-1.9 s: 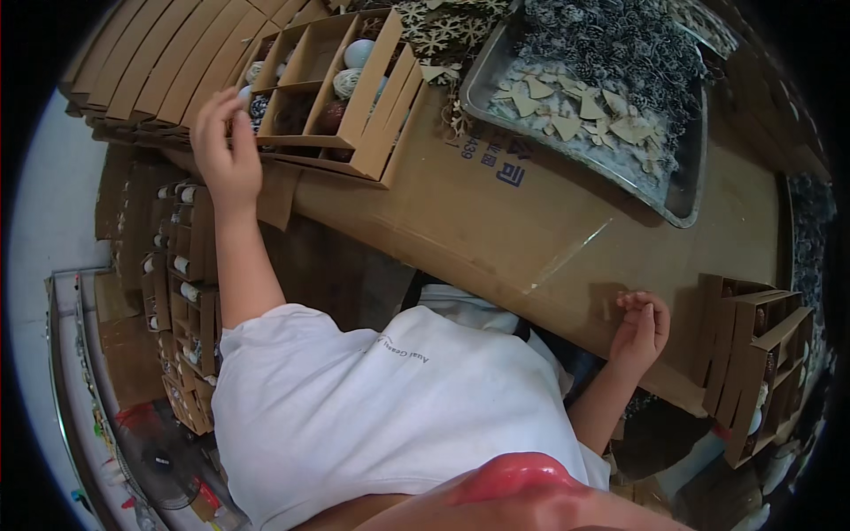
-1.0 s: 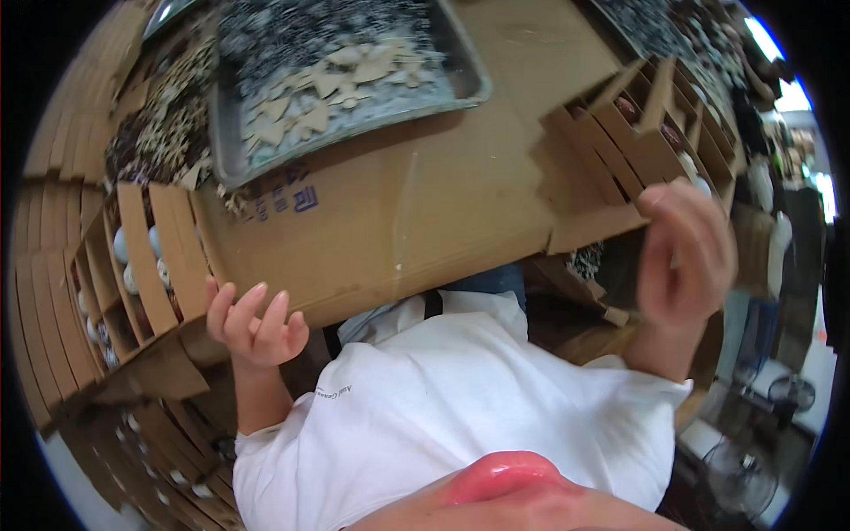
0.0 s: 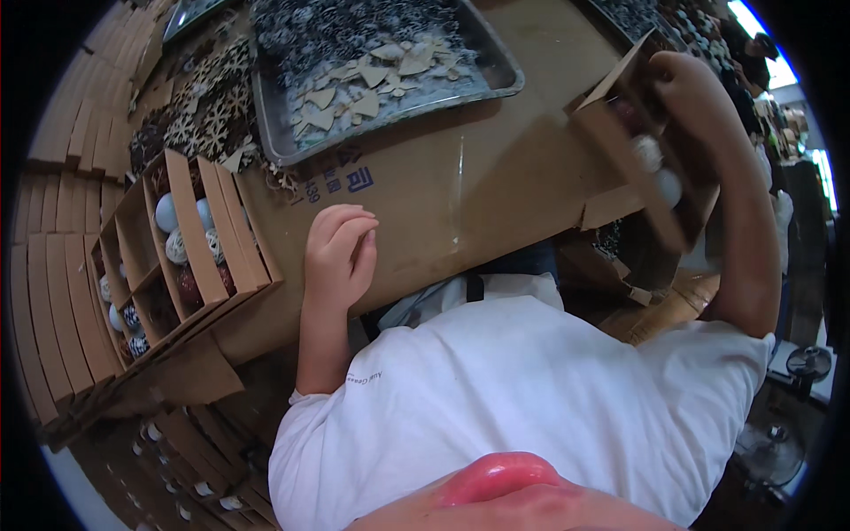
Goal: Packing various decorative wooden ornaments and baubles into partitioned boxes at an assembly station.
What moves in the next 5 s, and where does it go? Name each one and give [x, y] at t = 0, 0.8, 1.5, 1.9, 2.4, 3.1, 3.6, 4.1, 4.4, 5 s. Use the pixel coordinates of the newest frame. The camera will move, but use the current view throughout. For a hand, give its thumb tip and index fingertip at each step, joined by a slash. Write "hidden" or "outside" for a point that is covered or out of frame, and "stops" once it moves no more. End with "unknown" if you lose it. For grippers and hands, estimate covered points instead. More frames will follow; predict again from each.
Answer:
partitioned cardboard box with baubles: [651, 143] [489, 202] [492, 208] [515, 212] [433, 195] stops
wooden angel ornament with fluffy wings: hidden hidden hidden hidden hidden [388, 56] [410, 72] [389, 88] [406, 97] [394, 83]
left hand: [366, 231]/[371, 223] [359, 229]/[364, 222] [362, 225]/[367, 219] [359, 226]/[367, 219] [358, 224]/[353, 199] [354, 218]/[350, 191] [408, 90]/[384, 56] [393, 102]/[386, 89] [398, 108]/[397, 98] [375, 99]/[375, 91]
right hand: [660, 74]/[653, 62] [460, 140]/[457, 134] [497, 166]/[502, 161] [504, 224]/[504, 221] [453, 240]/[444, 233] [394, 76]/[391, 69] [425, 46]/[410, 52] [413, 75]/[401, 69] [412, 64]/[405, 56] [431, 59]/[420, 52]

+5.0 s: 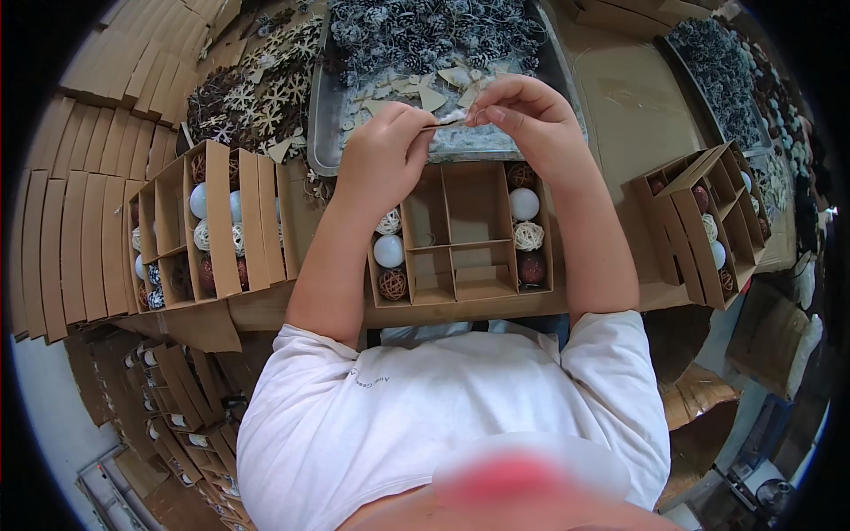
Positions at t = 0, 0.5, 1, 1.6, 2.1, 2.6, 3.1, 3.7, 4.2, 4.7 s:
wooden angel ornament with fluffy wings: [446, 123] [419, 120] [440, 128] [431, 106] [445, 97] [441, 99] [469, 140] [484, 116] [470, 93] [461, 109]
left hand: [426, 132]/[428, 123] [420, 124]/[416, 113] [432, 135]/[430, 125] [435, 128]/[436, 132] [430, 119]/[445, 121] [432, 119]/[445, 124] [448, 149]/[464, 151] [446, 155]/[461, 149] [413, 129]/[428, 158] [460, 166]/[450, 166]
right hand: [488, 109]/[478, 99] [500, 87]/[488, 76] [510, 78]/[494, 84] [445, 167]/[441, 153] [449, 153]/[444, 144] [469, 137]/[459, 127] [459, 162]/[443, 109] [471, 126]/[469, 102] [476, 104]/[483, 92] [459, 119]/[468, 129]

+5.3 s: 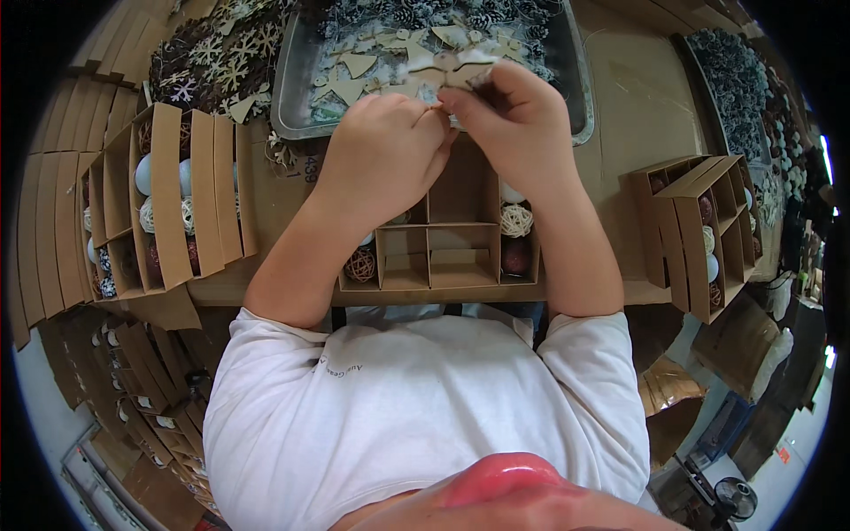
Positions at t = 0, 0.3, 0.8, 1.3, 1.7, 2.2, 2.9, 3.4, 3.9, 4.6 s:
partitioned cardboard box with baubles: [437, 216] [437, 216] [437, 216] [437, 216] [437, 216] [437, 216] [444, 215] [448, 217] [448, 228] [460, 244]
wooden angel ornament with fluffy wings: [450, 72] [466, 70] [447, 171] [457, 283] [484, 149] [488, 67] [409, 171] [411, 169] [419, 179] [437, 194]
left hand: [440, 138]/[434, 126] [443, 113]/[437, 88] [434, 212]/[440, 205] [427, 286]/[444, 268] [457, 183]/[474, 188] [443, 132]/[446, 139] [353, 192]/[368, 184] [350, 201]/[371, 191] [354, 213]/[377, 208] [371, 224]/[395, 225]
right hand: [444, 97]/[463, 104] [456, 93]/[463, 86] [497, 196]/[426, 89] [469, 272]/[455, 259] [514, 158]/[519, 124] [517, 65]/[525, 56] [417, 168]/[427, 149] [417, 158]/[425, 147] [437, 168]/[435, 154] [450, 188]/[447, 174]

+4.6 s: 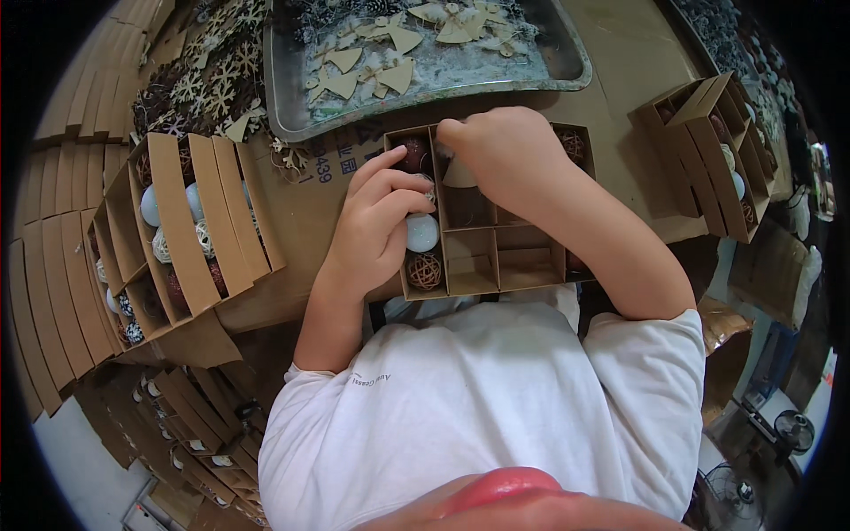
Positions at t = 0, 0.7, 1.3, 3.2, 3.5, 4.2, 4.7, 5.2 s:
partitioned cardboard box with baubles: [493, 212] [496, 215] [501, 217] [520, 208] stops
wooden angel ornament with fluffy wings: [458, 167] [455, 169] [460, 171] hidden hidden hidden [478, 162] [478, 162]
left hand: [398, 210]/[423, 205] [400, 214]/[431, 207] [430, 143]/[434, 127] [479, 171]/[494, 150] [481, 171]/[487, 165] [482, 179]/[488, 161] [467, 115]/[476, 96] [421, 93]/[427, 83]
right hand: [470, 158]/[464, 144] [479, 175]/[477, 167] [475, 158]/[471, 156] [518, 168]/[530, 168] [522, 166]/[531, 171] [515, 168]/[527, 168] [531, 81]/[539, 81] [514, 29]/[515, 23]

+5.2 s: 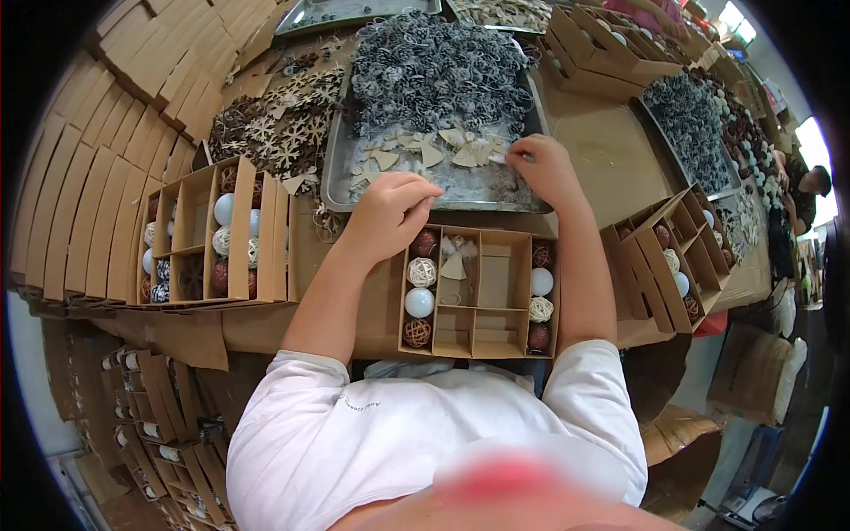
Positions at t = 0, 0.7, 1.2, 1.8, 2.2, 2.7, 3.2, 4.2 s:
wooden angel ornament with fluffy wings: [493, 154] [526, 146] [506, 151] [485, 147] [504, 165] [494, 150] [500, 152] [514, 200]
left hand: [429, 200]/[435, 194] [510, 163]/[498, 157] [490, 168]/[485, 157] [464, 162]/[458, 154] [489, 168]/[497, 169] [486, 160]/[496, 160] [497, 169]/[500, 157] [411, 191]/[425, 175]
right hand: [510, 158]/[513, 153] [537, 138]/[532, 127] [502, 164]/[506, 139] [511, 166]/[501, 176] [481, 193]/[483, 197] [487, 187]/[501, 193] [492, 188]/[506, 192] [519, 201]/[515, 180]

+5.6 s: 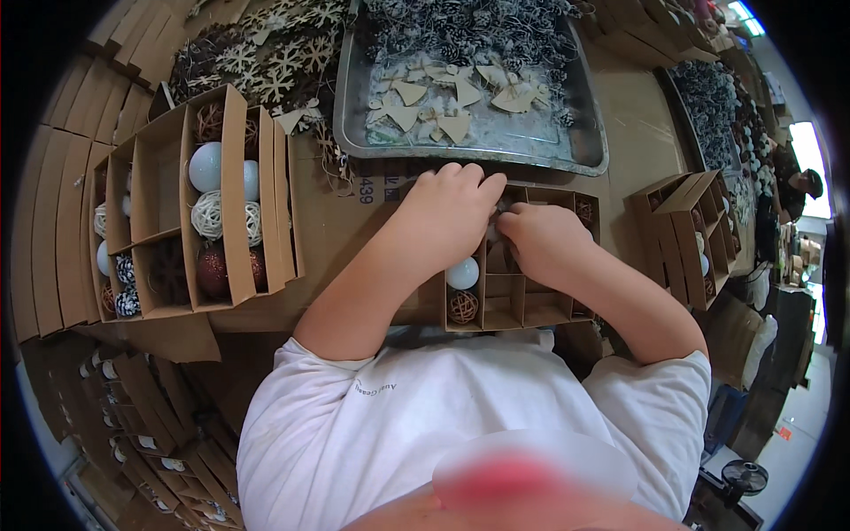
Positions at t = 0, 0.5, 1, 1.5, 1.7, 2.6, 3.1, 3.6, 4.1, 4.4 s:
wooden angel ornament with fluffy wings: [498, 224] [500, 249] stops
frosted pine cone on a string: [559, 117] [550, 95] [602, 146] [612, 139] [620, 142] [624, 149] stops
left hand: [483, 209]/[493, 181] [483, 204]/[490, 178] [489, 200]/[502, 173] [509, 119]/[522, 94] [504, 122]/[506, 102] [462, 83]/[482, 79] [485, 102]/[492, 87] [506, 90]/[512, 74] [467, 71]/[478, 62] [475, 71]/[484, 57]
right hand: [514, 241]/[512, 235] [548, 80]/[547, 68] [646, 107]/[635, 122] [641, 115]/[623, 113] [644, 117]/[625, 114] [642, 118]/[622, 117] [642, 118]/[623, 116] [636, 118]/[619, 114] stops

